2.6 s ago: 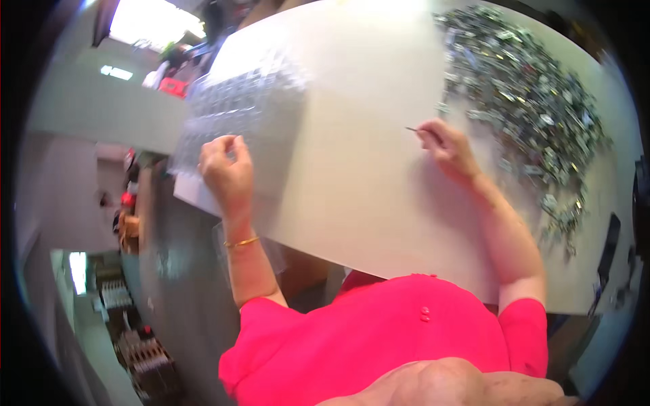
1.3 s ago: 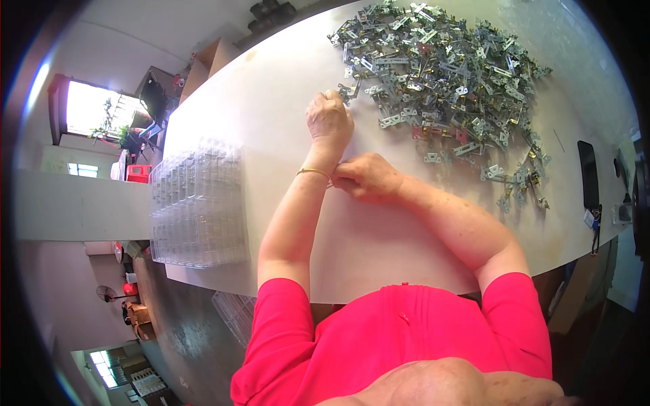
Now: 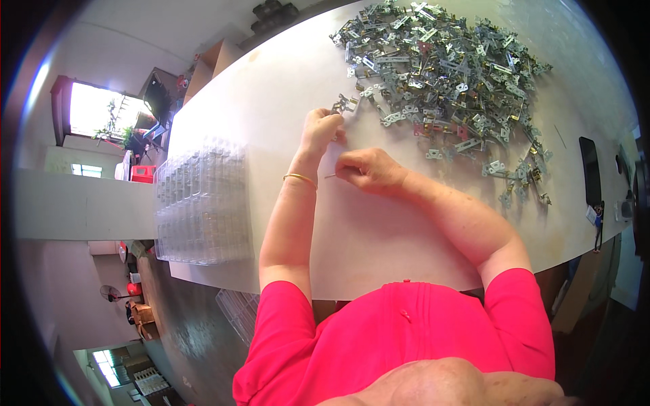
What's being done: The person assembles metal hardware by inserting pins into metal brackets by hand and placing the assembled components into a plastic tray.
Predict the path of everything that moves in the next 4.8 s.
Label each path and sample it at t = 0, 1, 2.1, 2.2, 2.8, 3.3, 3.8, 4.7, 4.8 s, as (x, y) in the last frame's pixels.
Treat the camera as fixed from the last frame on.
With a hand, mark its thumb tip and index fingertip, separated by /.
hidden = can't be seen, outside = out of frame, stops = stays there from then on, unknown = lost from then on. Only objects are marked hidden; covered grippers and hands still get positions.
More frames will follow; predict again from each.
thin metal pin: (331, 176) (342, 135) (352, 140) (357, 134) (346, 135) (343, 138) (352, 142) (346, 140) (346, 139)
metal bracket: (336, 110) (331, 142) (350, 147) (355, 148) (330, 142) (342, 147) (351, 155) (331, 155) (335, 143)
left hand: (341, 117)/(339, 116) (329, 143)/(331, 149) (348, 149)/(343, 153) (354, 152)/(350, 153) (325, 143)/(329, 149) (337, 150)/(338, 152) (345, 156)/(345, 158) (321, 143)/(337, 151) (310, 141)/(335, 142)
right hand: (344, 175)/(341, 174) (350, 141)/(349, 144) (357, 141)/(356, 140) (360, 140)/(359, 137) (354, 141)/(355, 143) (355, 144)/(351, 142) (358, 145)/(351, 146) (351, 150)/(349, 145) (355, 139)/(353, 136)

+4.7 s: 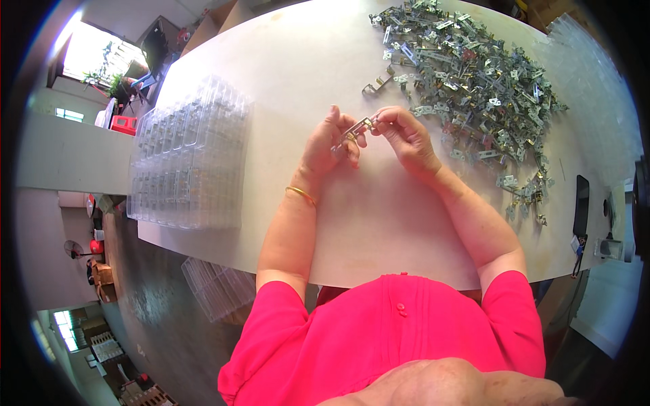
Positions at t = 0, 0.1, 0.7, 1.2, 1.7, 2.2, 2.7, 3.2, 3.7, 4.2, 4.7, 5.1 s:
thin metal pin: (375, 120) (375, 118) (376, 112) (369, 119) (367, 121) (376, 111) (371, 116) (366, 117) (378, 108) (382, 104) (374, 110) (365, 123)
metal bracket: (353, 131) (361, 120) (345, 114) (356, 120) (362, 124) (354, 118) (357, 120) (373, 129) (375, 124) (372, 126) (363, 108) (368, 109)
left hand: (345, 116)/(359, 129) (335, 112)/(360, 119) (340, 114)/(354, 114) (353, 119)/(360, 126) (366, 127)/(365, 128) (345, 115)/(356, 124) (350, 118)/(358, 127) (367, 131)/(368, 133) (373, 134)/(368, 130) (359, 130)/(368, 117) (358, 126)/(362, 106) (366, 133)/(364, 106)
right hand: (377, 131)/(377, 125) (384, 121)/(381, 118) (382, 118)/(379, 118) (375, 125)/(373, 125) (374, 130)/(376, 125) (380, 118)/(380, 120) (377, 124)/(376, 123) (382, 124)/(373, 122) (386, 113)/(381, 111) (388, 111)/(383, 113) (385, 117)/(385, 116) (376, 131)/(379, 131)

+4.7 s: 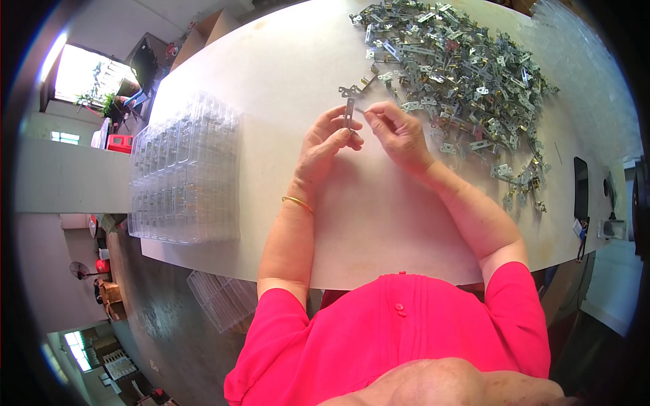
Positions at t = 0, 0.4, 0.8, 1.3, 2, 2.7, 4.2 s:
thin metal pin: (361, 111) (352, 124) (359, 119) (376, 99) (381, 95) (366, 109) (362, 112)
metal bracket: (349, 110) (354, 110) (348, 109) (370, 128) (364, 111) (182, 113) hidden
left hand: (346, 128)/(348, 107) (354, 135)/(350, 107) (348, 130)/(345, 109) (361, 139)/(370, 122) (358, 126)/(350, 123) (181, 118)/(177, 123) (418, 188)/(432, 176)
right hand: (372, 117)/(371, 116) (364, 132)/(367, 131) (367, 128)/(370, 127) (382, 105)/(378, 107) (384, 101)/(380, 102) (371, 113)/(370, 117) (367, 118)/(367, 121)

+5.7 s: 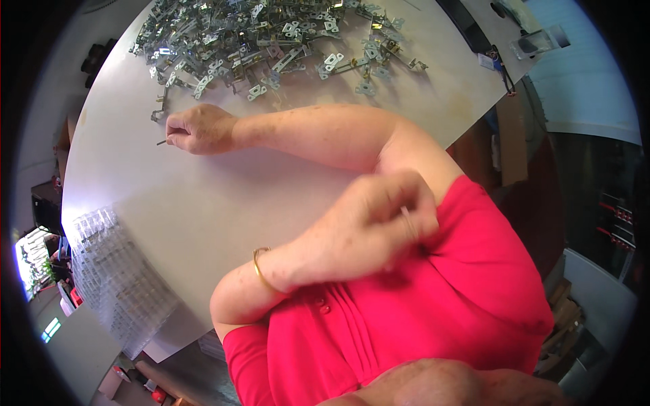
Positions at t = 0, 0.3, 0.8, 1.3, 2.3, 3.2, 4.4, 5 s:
thin metal pin: (161, 142) (164, 142) (167, 141) (167, 137) (187, 167) (181, 168) (174, 160) (146, 122)
left hand: (439, 222)/(428, 223) (446, 288)/(441, 275) (445, 284)/(461, 259) (446, 293)/(438, 266) (425, 348)/(418, 331) (416, 349)/(424, 350) (416, 349)/(426, 345) (428, 350)/(433, 320)
right hand: (172, 143)/(176, 141) (173, 143)/(176, 138) (175, 142)/(178, 136) (175, 137)/(182, 136) (192, 166)/(191, 161) (192, 166)/(190, 162) (181, 159)/(184, 153) (155, 126)/(162, 124)

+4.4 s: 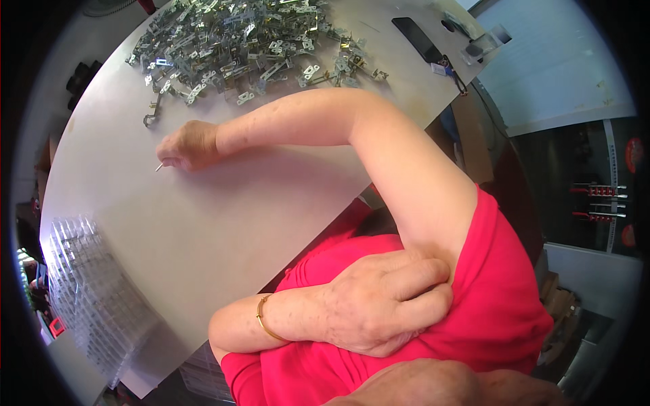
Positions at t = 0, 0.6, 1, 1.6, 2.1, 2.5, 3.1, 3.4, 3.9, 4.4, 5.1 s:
thin metal pin: (159, 166) (140, 122) (136, 124) (130, 127) (126, 130) (133, 143) (132, 161) (123, 156) (168, 163) (158, 186) (145, 199)
left hand: (429, 307)/(438, 292) (441, 303)/(437, 263) (450, 274)/(440, 255) (431, 271)/(437, 257) (435, 279)/(430, 260) (471, 224)/(469, 221) (409, 216)/(403, 205) (412, 231)/(417, 219) (432, 179)/(419, 164) (426, 163)/(429, 160) (387, 195)/(382, 195)
right hand: (167, 166)/(170, 161) (147, 126)/(153, 128) (122, 83)/(124, 88) (121, 88)/(125, 90) (132, 133)/(136, 135) (138, 145)/(143, 146) (137, 163)/(143, 165) (129, 155)/(135, 159) (173, 162)/(179, 163) (164, 184)/(166, 181) (152, 198)/(153, 195)

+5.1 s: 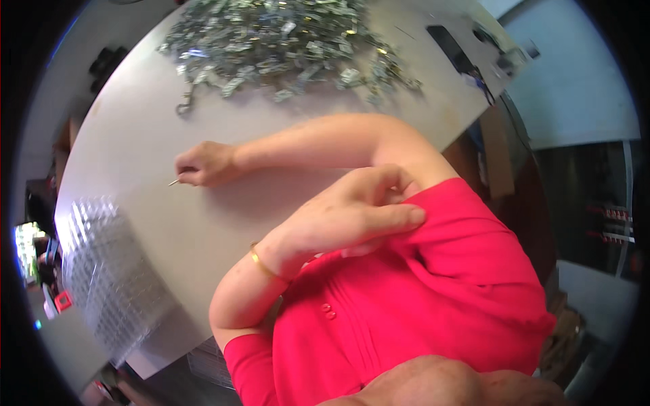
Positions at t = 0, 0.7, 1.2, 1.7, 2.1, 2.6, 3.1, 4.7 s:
thin metal pin: (175, 182) (176, 174) (184, 161) (202, 131) (202, 130) (202, 128) (199, 133) (195, 159)
clear plastic tray: (210, 362) (210, 362) (210, 362) (210, 362) (219, 348) (221, 344) (219, 388) (87, 278)
left hand: (421, 213)/(415, 211) (422, 249)/(438, 238) (435, 212)/(438, 209) (253, 315)/(260, 319) (230, 347)/(229, 353) (247, 344)/(245, 345) (251, 389)/(250, 391) (110, 323)/(112, 325)
right hand: (183, 181)/(184, 178) (183, 173)/(188, 173) (191, 159)/(194, 162) (209, 132)/(208, 134) (209, 132)/(208, 135) (210, 129)/(209, 132) (206, 132)/(206, 136) (202, 158)/(207, 161)

